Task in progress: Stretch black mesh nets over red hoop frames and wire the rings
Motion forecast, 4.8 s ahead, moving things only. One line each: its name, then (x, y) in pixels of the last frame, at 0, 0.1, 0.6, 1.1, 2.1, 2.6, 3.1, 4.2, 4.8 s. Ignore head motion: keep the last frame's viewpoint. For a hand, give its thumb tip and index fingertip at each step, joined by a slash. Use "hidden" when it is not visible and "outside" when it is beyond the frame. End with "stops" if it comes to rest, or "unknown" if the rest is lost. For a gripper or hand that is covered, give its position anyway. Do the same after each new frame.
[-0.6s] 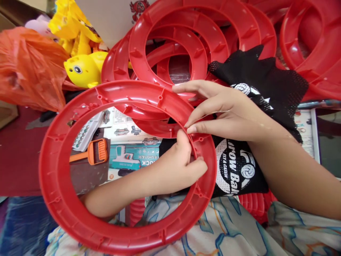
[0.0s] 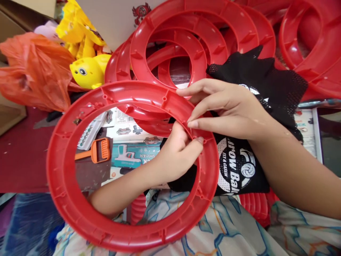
red plastic hoop frame: (132, 166) (132, 164) (124, 161) (124, 157) (128, 163) (130, 162) (130, 163) (139, 161) (138, 164)
thin wire: (240, 116) (248, 116) (222, 120) (243, 129) (243, 72) (246, 60) (245, 68) (236, 61) (228, 64)
left hand: (204, 134)/(197, 125) (204, 138)/(201, 126) (208, 157)/(209, 144) (213, 152)/(210, 144) (207, 152)/(198, 130) (206, 134)/(195, 126) (208, 152)/(198, 135) (211, 136)/(206, 129) (206, 131)/(202, 133)
right hand: (189, 124)/(188, 124) (190, 126)/(190, 125) (192, 129)/(192, 132) (193, 128)/(194, 131) (186, 123)/(187, 124) (187, 120)/(189, 124) (187, 118)/(186, 119) (190, 117)/(192, 119) (187, 118)/(187, 120)

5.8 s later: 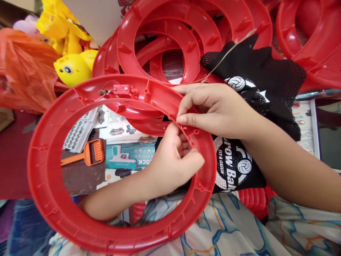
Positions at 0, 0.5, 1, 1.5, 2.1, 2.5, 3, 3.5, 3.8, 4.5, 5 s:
red plastic hoop frame: (122, 164) (122, 164) (117, 160) (110, 159) (108, 163) (116, 167) (119, 165) (119, 166) (120, 167) (117, 166) (126, 168)
thin wire: (221, 61) (225, 64) (231, 56) (216, 71) (193, 98) (188, 99) (183, 95) (181, 110) (174, 114) (174, 121) (177, 119)
left hand: (203, 149)/(194, 128) (205, 147)/(194, 130) (208, 142)/(204, 135) (207, 161)/(209, 150) (201, 137)/(191, 123) (199, 144)/(194, 135) (205, 147)/(195, 125) (207, 147)/(196, 130) (216, 141)/(204, 127) (206, 148)/(207, 131) (213, 154)/(209, 138)
right hand: (177, 117)/(183, 123) (178, 119)/(182, 125) (180, 115)/(181, 114) (178, 121)/(181, 123) (176, 124)/(179, 124) (176, 126)/(178, 126) (177, 122)/(183, 121) (172, 122)/(179, 116) (174, 116)/(182, 113) (175, 128)/(181, 124) (175, 124)/(181, 120)

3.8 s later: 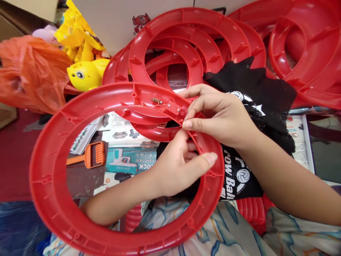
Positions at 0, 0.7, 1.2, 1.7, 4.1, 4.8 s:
red plastic hoop frame: (126, 169) (123, 168) (130, 171) (127, 172) (122, 176) (129, 172)
left hand: (218, 149)/(205, 135) (208, 155)/(209, 139) (214, 162)/(210, 146) (218, 166)/(213, 143) (211, 166)/(207, 153) (212, 168)/(208, 153)
right hand: (180, 124)/(187, 121) (180, 135)/(185, 132) (181, 132)/(185, 128) (183, 133)/(182, 122) (190, 125)/(184, 129) (189, 120)/(184, 131)

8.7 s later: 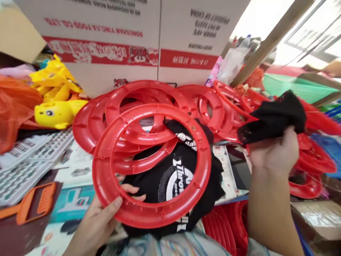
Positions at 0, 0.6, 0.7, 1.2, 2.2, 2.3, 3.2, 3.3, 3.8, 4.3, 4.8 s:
red plastic hoop frame: (152, 165) (161, 147) (161, 147) (161, 147) (161, 147) (161, 147) (161, 147) (161, 147) (161, 147) (161, 147) (159, 146)
black mesh net with white logo: (273, 119) (178, 155) (174, 158) (175, 164) (157, 142) (161, 122) (175, 221) (170, 234) (154, 199) (163, 154) (162, 144)
left hand: (128, 190)/(122, 177) (138, 184)/(142, 164) (149, 177)/(153, 151) (153, 165)/(147, 167) unknown
right hand: (281, 117)/(276, 114) (199, 150)/(190, 144) (193, 158)/(177, 155) (185, 183)/(184, 144) (139, 190)/(154, 121) (151, 150)/(159, 120) (184, 248)/(169, 239) (195, 242)/(170, 228) (169, 159)/(164, 166) (158, 111)/(158, 113) (159, 107)/(151, 107)

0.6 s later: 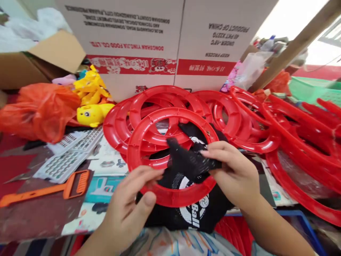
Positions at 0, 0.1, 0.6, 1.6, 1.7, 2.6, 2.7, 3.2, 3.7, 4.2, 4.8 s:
red plastic hoop frame: (174, 157) (174, 157) (174, 157) (174, 157) (174, 157) (174, 157) (174, 157) (174, 157) (174, 157) (167, 137) (166, 138)
black mesh net with white logo: (189, 162) (186, 164) (186, 170) (172, 149) (176, 132) (184, 224) (178, 235) (165, 201) (174, 160) (173, 150) (174, 151)
left hand: (154, 185)/(157, 168) (165, 180)/(168, 157) (167, 169)/(162, 170) unknown
right hand: (210, 161)/(202, 155) (204, 168)/(190, 164) (196, 190)/(196, 155) (160, 190)/(174, 135) (169, 158)/(177, 134) (192, 246)/(181, 235) (203, 244)/(182, 225) (182, 166)/(178, 172) (173, 120)/(173, 122) (174, 117)/(167, 115) (173, 119)/(167, 116)

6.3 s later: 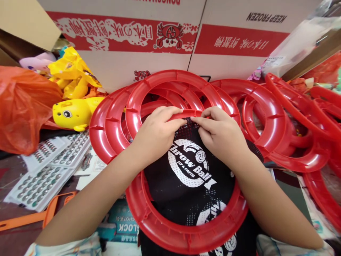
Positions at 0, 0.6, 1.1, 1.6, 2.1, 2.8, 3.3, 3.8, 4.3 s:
red plastic hoop frame: (187, 181) (187, 181) (188, 181) (187, 181) (186, 182) (192, 192) (193, 194) (197, 192) (197, 193)
black mesh net with white logo: (188, 165) (190, 167) (191, 166) (191, 166) (190, 166) (192, 174) (192, 176) (195, 175) (195, 175)
left hand: (174, 122)/(186, 121) (174, 123)/(187, 120) (173, 125)/(189, 118) (174, 127)/(191, 121) (174, 128)/(194, 121) (172, 128)/(192, 119) (212, 131)/(206, 131) (211, 127)/(203, 130) (209, 126)/(203, 129)
right hand: (200, 122)/(190, 119) (200, 124)/(192, 123) (208, 121)/(202, 117) (209, 121)/(202, 122) (207, 122)/(204, 121) (216, 127)/(212, 128) (216, 135)/(216, 141) (220, 134)/(221, 142) (228, 134)/(228, 141)

